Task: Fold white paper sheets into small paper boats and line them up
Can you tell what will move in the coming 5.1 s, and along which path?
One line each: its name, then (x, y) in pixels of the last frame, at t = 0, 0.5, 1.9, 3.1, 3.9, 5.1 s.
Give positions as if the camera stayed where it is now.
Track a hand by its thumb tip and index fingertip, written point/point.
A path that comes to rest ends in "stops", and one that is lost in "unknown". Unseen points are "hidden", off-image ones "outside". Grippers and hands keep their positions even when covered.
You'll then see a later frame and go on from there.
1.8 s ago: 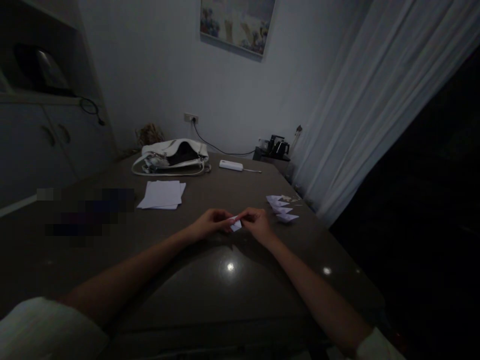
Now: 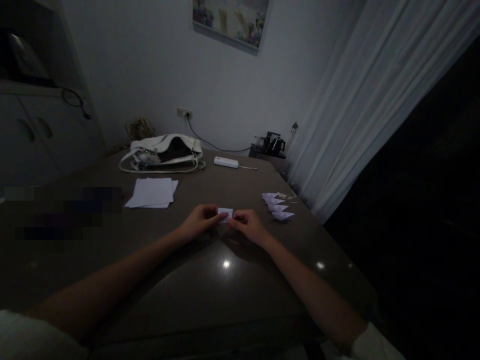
right hand: (227, 220)/(230, 227) (225, 223)/(228, 224) (227, 223)/(231, 228) (230, 220)/(233, 225) (228, 221)/(230, 223) (235, 214)/(234, 214)

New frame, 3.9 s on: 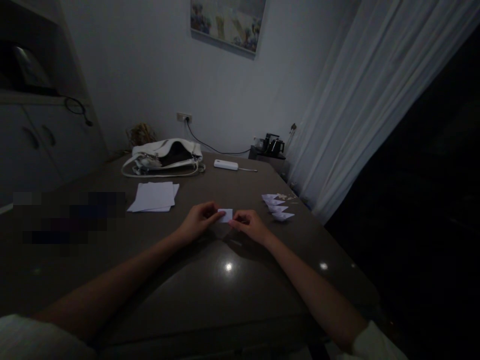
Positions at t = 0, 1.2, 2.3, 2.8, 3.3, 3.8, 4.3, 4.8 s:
left hand: (225, 213)/(220, 218) (224, 217)/(219, 218) (225, 211)/(223, 211) (227, 224)/(224, 225) (230, 228)/(229, 223) (229, 224)/(228, 218) (229, 223)/(227, 226) (230, 225)/(228, 228)
right hand: (229, 223)/(231, 226) (236, 216)/(235, 216) (240, 212)/(243, 214) (235, 217)/(236, 217) (237, 214)/(241, 215) (229, 223)/(230, 224) (229, 220)/(230, 224) (237, 211)/(238, 222)

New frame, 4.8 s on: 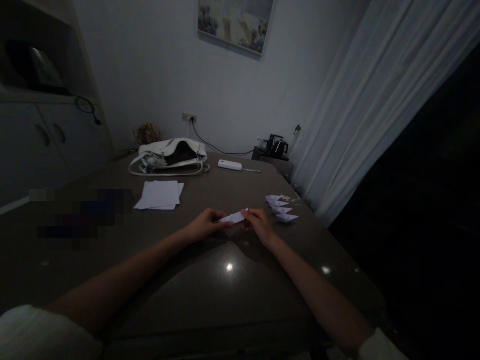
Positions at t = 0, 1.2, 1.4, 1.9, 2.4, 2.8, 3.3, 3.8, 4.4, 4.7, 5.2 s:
left hand: (234, 225)/(231, 228) (231, 217)/(226, 226) (232, 220)/(228, 226) (234, 225)/(228, 229) (232, 220)/(224, 228) (230, 215)/(224, 231) (234, 222)/(233, 228) stops
right hand: (241, 211)/(242, 222) (231, 225)/(230, 233) (233, 223)/(235, 233) (235, 219)/(234, 233) (236, 216)/(237, 229) (244, 208)/(241, 221) (239, 214)/(232, 215) (234, 221)/(230, 217) (233, 220)/(230, 216) (233, 220)/(230, 217) (235, 218)/(233, 219)

